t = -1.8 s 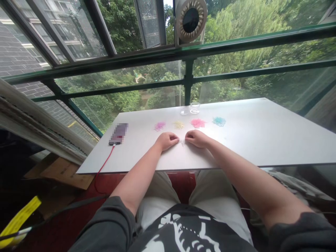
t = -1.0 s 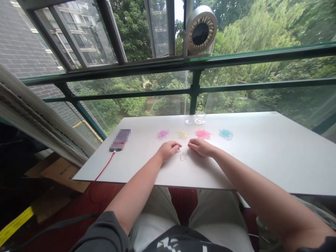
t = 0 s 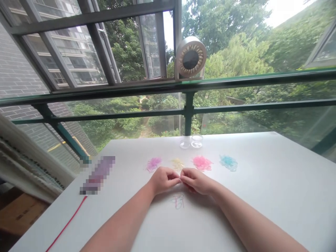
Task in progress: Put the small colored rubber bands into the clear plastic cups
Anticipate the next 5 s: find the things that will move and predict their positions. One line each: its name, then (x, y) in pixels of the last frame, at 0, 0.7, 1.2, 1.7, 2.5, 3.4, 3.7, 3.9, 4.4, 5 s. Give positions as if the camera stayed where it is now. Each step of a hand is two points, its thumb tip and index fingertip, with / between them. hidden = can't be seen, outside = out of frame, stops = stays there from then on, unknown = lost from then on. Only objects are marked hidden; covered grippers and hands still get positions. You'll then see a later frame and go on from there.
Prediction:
small teal rubber band: (181, 178) (181, 177) (174, 170) (174, 179) (180, 178) (180, 179) (178, 180) (179, 177) (179, 175) (180, 174)
left hand: (180, 181)/(180, 182) (180, 178)/(179, 180) (168, 163)/(167, 166) (172, 171)/(172, 175) (178, 178)/(177, 182) (177, 175)/(178, 173) (180, 181)/(173, 182) (180, 180)/(176, 179) (178, 174)/(177, 176) (178, 175)/(178, 174)
right hand: (181, 179)/(184, 183) (182, 181)/(184, 183) (181, 183)/(186, 184) (178, 188)/(180, 189) (181, 179)/(183, 180) (182, 187)/(189, 188) (179, 183)/(181, 186) (180, 177)/(181, 182) (182, 174)/(180, 178) (182, 176)/(182, 177)

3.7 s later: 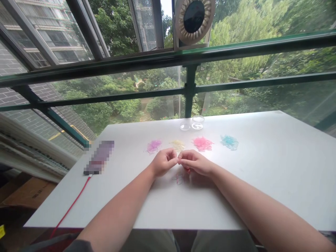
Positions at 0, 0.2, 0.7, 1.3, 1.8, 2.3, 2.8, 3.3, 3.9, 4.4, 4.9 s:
left hand: (180, 161)/(174, 161) (180, 159)/(176, 159) (178, 155)/(177, 156) (178, 155)/(178, 155) (180, 162)/(180, 159) (180, 158)/(179, 156) (181, 160)/(182, 159) (181, 156)/(181, 156) (182, 158)/(180, 158) (174, 148)/(173, 149) (178, 156)/(178, 156)
right hand: (179, 162)/(181, 165) (180, 157)/(182, 161) (182, 154)/(180, 158) (182, 156)/(182, 157) (181, 158)/(180, 165) (180, 161)/(180, 163) (181, 160)/(181, 164) (181, 159)/(182, 162) (181, 160)/(185, 162) (182, 160)/(186, 162) (181, 157)/(183, 159)

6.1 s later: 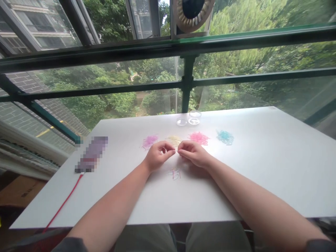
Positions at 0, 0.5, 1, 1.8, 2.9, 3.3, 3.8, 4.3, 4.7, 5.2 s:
small teal rubber band: (176, 151) (195, 139) (229, 130) (227, 128) (229, 129) (230, 128) (228, 126) hidden hidden hidden
left hand: (175, 152)/(173, 152) (177, 156)/(176, 156) (175, 154)/(175, 155) (175, 153)/(175, 154) (175, 153)/(175, 154) (175, 153)/(174, 154) (175, 153)/(175, 154) (175, 154)/(175, 154) (174, 156)/(175, 155) (175, 171)/(176, 166)
right hand: (178, 151)/(180, 153) (197, 140)/(195, 143) (229, 131)/(230, 133) (227, 130)/(229, 132) (228, 125)/(228, 127) (230, 124)/(228, 126) (231, 130)/(228, 127) (232, 124)/(233, 125) (235, 125)/(237, 126) (197, 168)/(194, 163)

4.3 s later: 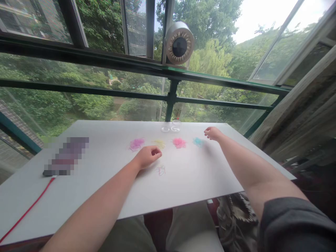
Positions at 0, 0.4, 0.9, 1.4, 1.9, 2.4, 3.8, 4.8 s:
small teal rubber band: hidden hidden hidden (163, 166) (166, 165) (165, 158) (163, 157) (162, 157)
left hand: (161, 155)/(160, 156) (160, 157)/(160, 157) (160, 170)/(161, 166) (161, 166)/(160, 166) (162, 167)/(164, 168) (166, 162)/(165, 157) (162, 160)/(157, 159) (162, 158)/(158, 158)
right hand: (203, 134)/(204, 134) (205, 134)/(206, 135) (179, 166)/(176, 163) (168, 166)/(166, 167) (172, 164)/(171, 165) (166, 157)/(168, 159) (166, 157)/(167, 158) (165, 157)/(165, 158)

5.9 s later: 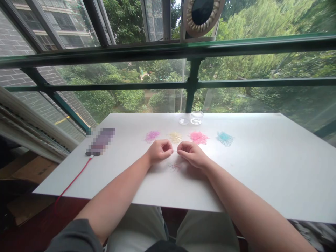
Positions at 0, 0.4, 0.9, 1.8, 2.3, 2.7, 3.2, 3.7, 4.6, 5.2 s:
small teal rubber band: (175, 151) (177, 150) (179, 147) (182, 148) (179, 150) (175, 154) (174, 154) (177, 154) (176, 151) (225, 134)
left hand: (172, 151)/(170, 152) (174, 152)/(173, 153) (172, 153)/(171, 154) (174, 155)/(171, 156) (174, 156)/(172, 157) (174, 156)/(172, 157) (172, 149)/(170, 151) (175, 158)/(172, 160) (174, 149)/(172, 151) (170, 149)/(168, 151)
right hand: (178, 153)/(180, 153) (179, 151)/(180, 152) (184, 145)/(186, 146) (190, 143)/(191, 144) (186, 148)/(186, 149) (179, 157)/(179, 158) (180, 161)/(179, 162) (181, 156)/(181, 157) (181, 155)/(181, 157) (227, 133)/(224, 134)

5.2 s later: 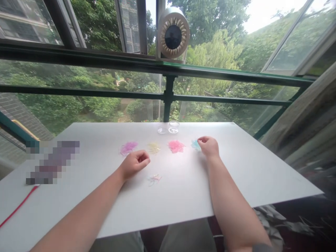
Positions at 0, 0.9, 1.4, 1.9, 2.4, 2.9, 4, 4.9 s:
small pink rubber band: hidden hidden hidden hidden (154, 175) (156, 169) (156, 168) (154, 166)
left hand: (149, 161)/(147, 164) (149, 159)/(146, 162) (148, 160)/(146, 162) (147, 184)/(151, 176) (148, 175)/(148, 176) (154, 172)/(154, 171) (154, 170)/(155, 168) (151, 164)/(150, 163)
right hand: (199, 141)/(198, 141) (207, 143)/(203, 139) (219, 136)/(215, 137) (160, 177)/(163, 176) (159, 178)/(159, 179) (158, 171)/(157, 172) (159, 169)/(161, 170) (159, 169)/(160, 170)

